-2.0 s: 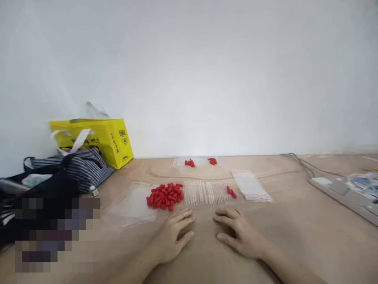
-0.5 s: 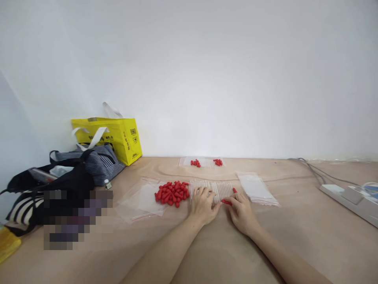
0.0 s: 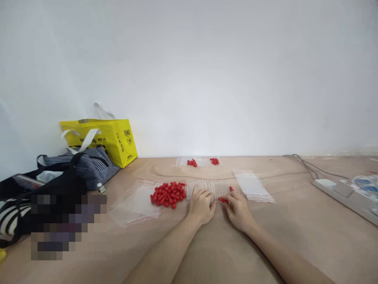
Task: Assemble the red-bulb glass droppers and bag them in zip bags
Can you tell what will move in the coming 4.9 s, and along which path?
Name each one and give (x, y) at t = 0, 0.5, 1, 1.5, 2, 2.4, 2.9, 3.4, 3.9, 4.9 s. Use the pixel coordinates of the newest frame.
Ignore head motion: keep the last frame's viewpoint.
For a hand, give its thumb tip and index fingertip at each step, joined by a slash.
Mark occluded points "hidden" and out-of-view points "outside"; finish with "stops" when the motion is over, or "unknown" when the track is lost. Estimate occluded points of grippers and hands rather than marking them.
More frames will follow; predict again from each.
red rubber bulb: (223, 200) (223, 199) (223, 199) (223, 199) (223, 197) (214, 216) (212, 216) (210, 218) (212, 221) (213, 224)
clear glass dropper tube: hidden hidden hidden hidden hidden (195, 219) (197, 218) (199, 219) (202, 222) (202, 224)
left hand: (216, 202)/(217, 199) (209, 197)/(211, 193) (209, 188)/(206, 189) (207, 188)/(208, 189) (202, 190)/(201, 192) (186, 221)/(186, 222) (196, 216)/(195, 220) (198, 218)/(202, 221) (199, 222)/(204, 224) (199, 222)/(203, 226)
right hand: (226, 203)/(220, 202) (224, 202)/(219, 200) (225, 203)/(218, 201) (225, 203)/(219, 200) (224, 200)/(220, 200) (213, 219)/(210, 219) (211, 218)/(208, 220) (210, 219)/(207, 222) (208, 220)/(208, 225) (206, 226)/(205, 225)

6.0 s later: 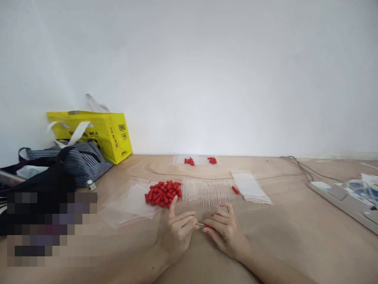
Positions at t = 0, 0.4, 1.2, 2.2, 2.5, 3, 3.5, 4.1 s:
red rubber bulb: (207, 226) (208, 225) (209, 224) (235, 178) (235, 180) (235, 184) stops
red rubber bulb: (236, 190) (236, 190) (236, 190) (236, 190) (236, 190) (235, 189) (231, 189) (228, 199)
clear glass dropper tube: (199, 226) (198, 224) (199, 224) (243, 195) hidden hidden hidden hidden
left hand: (196, 221)/(199, 229) (196, 221)/(198, 228) (196, 221)/(197, 232) (197, 222)/(200, 223) (196, 221)/(199, 224) (200, 218)/(199, 219) (209, 208)/(208, 205) (193, 228)/(193, 228)
right hand: (206, 227)/(203, 229) (203, 226)/(199, 224) (203, 226)/(203, 227) (236, 179)/(233, 177) (234, 181)/(235, 180) (235, 189)/(237, 192) (232, 190)/(233, 193) (225, 200)/(227, 203)

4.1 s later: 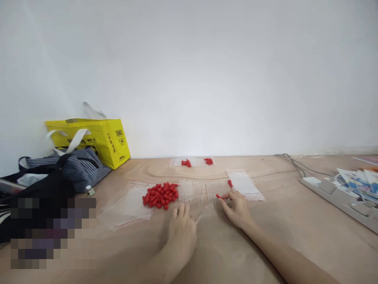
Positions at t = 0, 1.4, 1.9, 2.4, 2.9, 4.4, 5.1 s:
red rubber bulb: (221, 197) (202, 215) (201, 221) (203, 224) (204, 223) (204, 209) (230, 182)
clear glass dropper tube: (198, 217) (191, 218) (193, 222) (194, 225) (195, 224) (194, 217) hidden
left hand: (190, 228)/(190, 228) (188, 218)/(190, 220) (190, 220)/(192, 226) (190, 223)/(193, 230) (192, 223)/(195, 228) (192, 219)/(197, 220) (177, 210)/(179, 203)
right hand: (220, 199)/(222, 203) (202, 218)/(199, 219) (201, 222)/(199, 227) (200, 226)/(200, 229) (199, 227)/(198, 227) (198, 220)/(196, 218) (230, 184)/(231, 182)

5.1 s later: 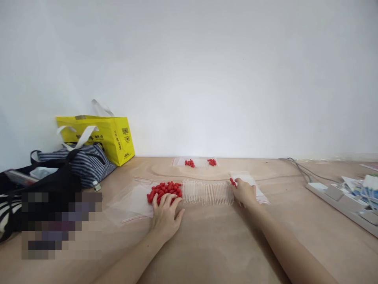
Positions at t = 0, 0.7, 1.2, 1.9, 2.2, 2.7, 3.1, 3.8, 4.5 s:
red rubber bulb: hidden hidden hidden (188, 214) (189, 217) (190, 216) (192, 220) (195, 225) (195, 225)
clear glass dropper tube: hidden hidden hidden (211, 211) (206, 216) (202, 218) (201, 222) stops
left hand: (181, 209)/(182, 202) (178, 205)/(178, 198) (173, 181)/(167, 185) (187, 215)/(190, 215) (190, 219)/(193, 219) (190, 218)/(194, 219) (191, 219)/(195, 223) (193, 224)/(196, 229) (195, 225)/(197, 227)
right hand: (233, 185)/(235, 184) (231, 190)/(234, 195) (230, 185)/(235, 193) (220, 214)/(215, 217) (213, 219)/(210, 223) (209, 222)/(202, 219) (213, 224)/(204, 226) (211, 226)/(204, 225) (206, 225)/(205, 232)

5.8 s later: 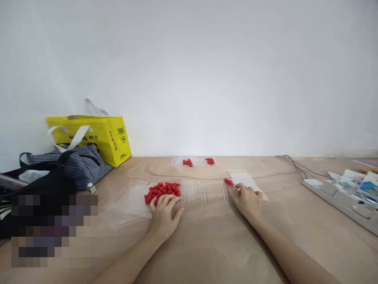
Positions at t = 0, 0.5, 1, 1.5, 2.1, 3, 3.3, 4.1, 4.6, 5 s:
red rubber bulb: hidden hidden hidden hidden (188, 220) (188, 212) (190, 215) (187, 215) (190, 222) (191, 219)
clear glass dropper tube: hidden hidden hidden hidden (205, 219) (203, 212) (196, 222) (201, 219) (201, 222) (201, 219)
left hand: (180, 208)/(182, 200) (180, 210)/(181, 207) (174, 189)/(174, 187) (173, 185)/(174, 188) (190, 226)/(193, 217) (190, 215)/(192, 212) (191, 217)/(194, 216) (191, 215)/(191, 216) (195, 223)/(194, 226) (195, 222)/(195, 221)
right hand: (237, 189)/(236, 188) (232, 192)/(233, 194) (231, 192)/(234, 194) (222, 197)/(223, 201) (208, 224)/(208, 220) (209, 212)/(208, 217) (202, 222)/(199, 227) (206, 219)/(202, 224) (208, 223)/(203, 227) (206, 219)/(202, 220)

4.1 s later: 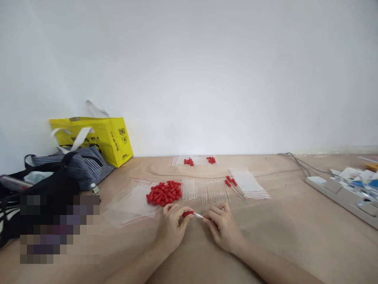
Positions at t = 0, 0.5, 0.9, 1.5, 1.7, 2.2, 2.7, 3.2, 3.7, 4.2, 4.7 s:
red rubber bulb: (188, 214) (191, 221) (192, 218) (194, 221) (193, 218) (232, 185) stops
red rubber bulb: hidden hidden hidden hidden hidden hidden hidden hidden hidden (168, 204) (189, 225)
clear glass dropper tube: (202, 218) (203, 220) (203, 217) (205, 219) (205, 218) hidden hidden hidden hidden (239, 193) (239, 193)
left hand: (193, 213)/(193, 215) (196, 222)/(196, 225) (197, 221)/(196, 220) (194, 220)/(192, 228) (195, 223)/(195, 217) (189, 220)/(192, 204) (190, 221)/(193, 212) (171, 200)/(170, 196) (174, 193)/(172, 193) (171, 204)/(171, 205) (190, 226)/(193, 224)
right hand: (207, 218)/(203, 223) (210, 221)/(204, 226) (207, 217)/(203, 218) (209, 218)/(207, 220) (209, 218)/(206, 219) (234, 189)/(234, 190) (233, 186)/(238, 193) (228, 187)/(231, 196) (227, 193)/(228, 196) (215, 220)/(219, 222) (212, 218)/(213, 220)

